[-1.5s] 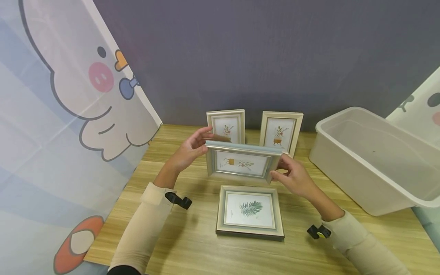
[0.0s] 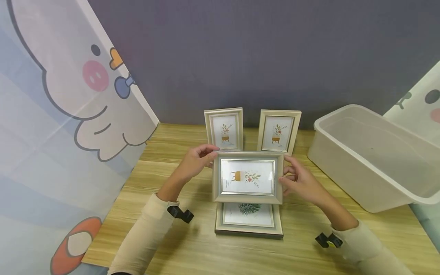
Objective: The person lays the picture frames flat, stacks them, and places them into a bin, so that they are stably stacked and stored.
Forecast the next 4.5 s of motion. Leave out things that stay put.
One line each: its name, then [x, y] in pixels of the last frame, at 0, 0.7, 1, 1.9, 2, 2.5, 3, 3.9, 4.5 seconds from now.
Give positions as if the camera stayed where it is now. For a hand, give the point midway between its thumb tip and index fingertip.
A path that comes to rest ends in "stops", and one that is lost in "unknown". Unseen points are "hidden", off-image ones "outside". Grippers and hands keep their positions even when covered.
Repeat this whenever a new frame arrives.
silver picture frame with plant print: [247, 177] [249, 196] [249, 201] [250, 205] stops
left hand: [217, 154] [220, 172] [222, 177] [223, 183] [223, 183] [222, 184] [220, 179] [204, 140] [206, 135]
right hand: [280, 169] [280, 184] [278, 187] [277, 192] [277, 193] [276, 195] [277, 185] [258, 134] [233, 110]

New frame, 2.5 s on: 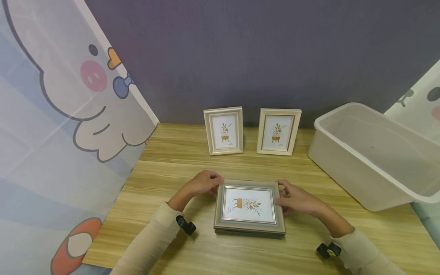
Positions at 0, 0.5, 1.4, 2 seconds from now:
left hand: [222, 184] [220, 179] [203, 140] [205, 135]
right hand: [276, 195] [277, 185] [258, 134] [233, 109]

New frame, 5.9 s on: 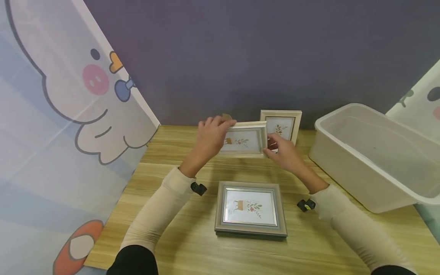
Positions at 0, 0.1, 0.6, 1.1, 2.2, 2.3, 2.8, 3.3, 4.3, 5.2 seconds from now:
cream picture frame with white trim: [239, 141] [240, 141] [245, 142] [246, 146] [251, 155] [251, 155] [251, 156] [251, 156] [251, 157] [251, 180]
left hand: [230, 123] [232, 123] [236, 123] [224, 126] [219, 131] [218, 131] [217, 132] [216, 133] [218, 139] [221, 155]
right hand: [266, 144] [267, 146] [269, 150] [273, 155] [279, 163] [279, 164] [279, 164] [279, 165] [281, 166] [284, 182]

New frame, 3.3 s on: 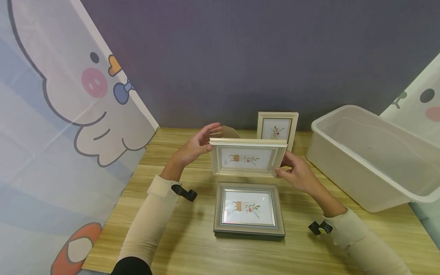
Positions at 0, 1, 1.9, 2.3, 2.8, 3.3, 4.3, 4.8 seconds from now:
cream picture frame with white trim: [248, 157] [249, 158] [249, 181] [250, 192] [249, 201] [249, 204] stops
left hand: [214, 134] [216, 140] [219, 157] [219, 169] [220, 177] [221, 182] [221, 183] [223, 166]
right hand: [276, 165] [278, 167] [281, 182] [280, 187] [279, 194] [278, 193] [279, 191] [282, 181]

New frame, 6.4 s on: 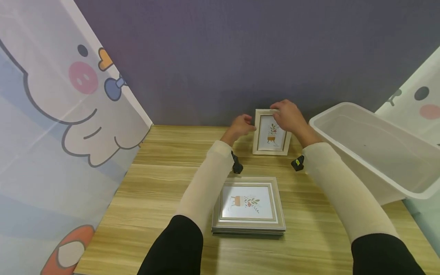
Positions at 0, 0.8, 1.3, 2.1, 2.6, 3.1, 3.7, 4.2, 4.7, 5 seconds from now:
cream picture frame with gold trim: [272, 132] [272, 134] [272, 132] [264, 130] [256, 129] [249, 130] [248, 129] [252, 131] [253, 135] [253, 136]
left hand: [255, 122] [258, 134] [257, 131] [251, 124] [248, 117] [252, 113] [258, 115] [242, 113] [233, 114] [230, 112]
right hand: [275, 109] [275, 110] [275, 108] [277, 107] [278, 114] [275, 129] [271, 136] [276, 137] [278, 140] [277, 141]

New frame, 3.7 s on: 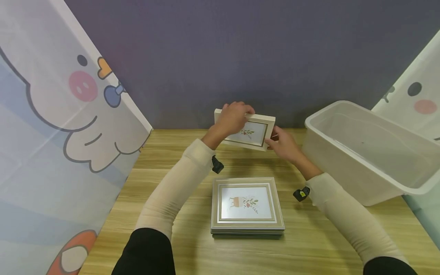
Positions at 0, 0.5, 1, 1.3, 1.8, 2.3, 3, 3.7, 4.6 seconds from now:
cream picture frame with gold trim: [245, 131] [249, 132] [250, 136] [249, 137] [248, 141] [248, 141] [250, 140] [250, 142] [248, 167]
left hand: [253, 116] [237, 115] [229, 116] [226, 114] [223, 114] [222, 113] [224, 119] [223, 123] [220, 143]
right hand: [268, 136] [272, 137] [274, 140] [274, 141] [272, 143] [271, 143] [274, 144] [277, 146] [280, 159]

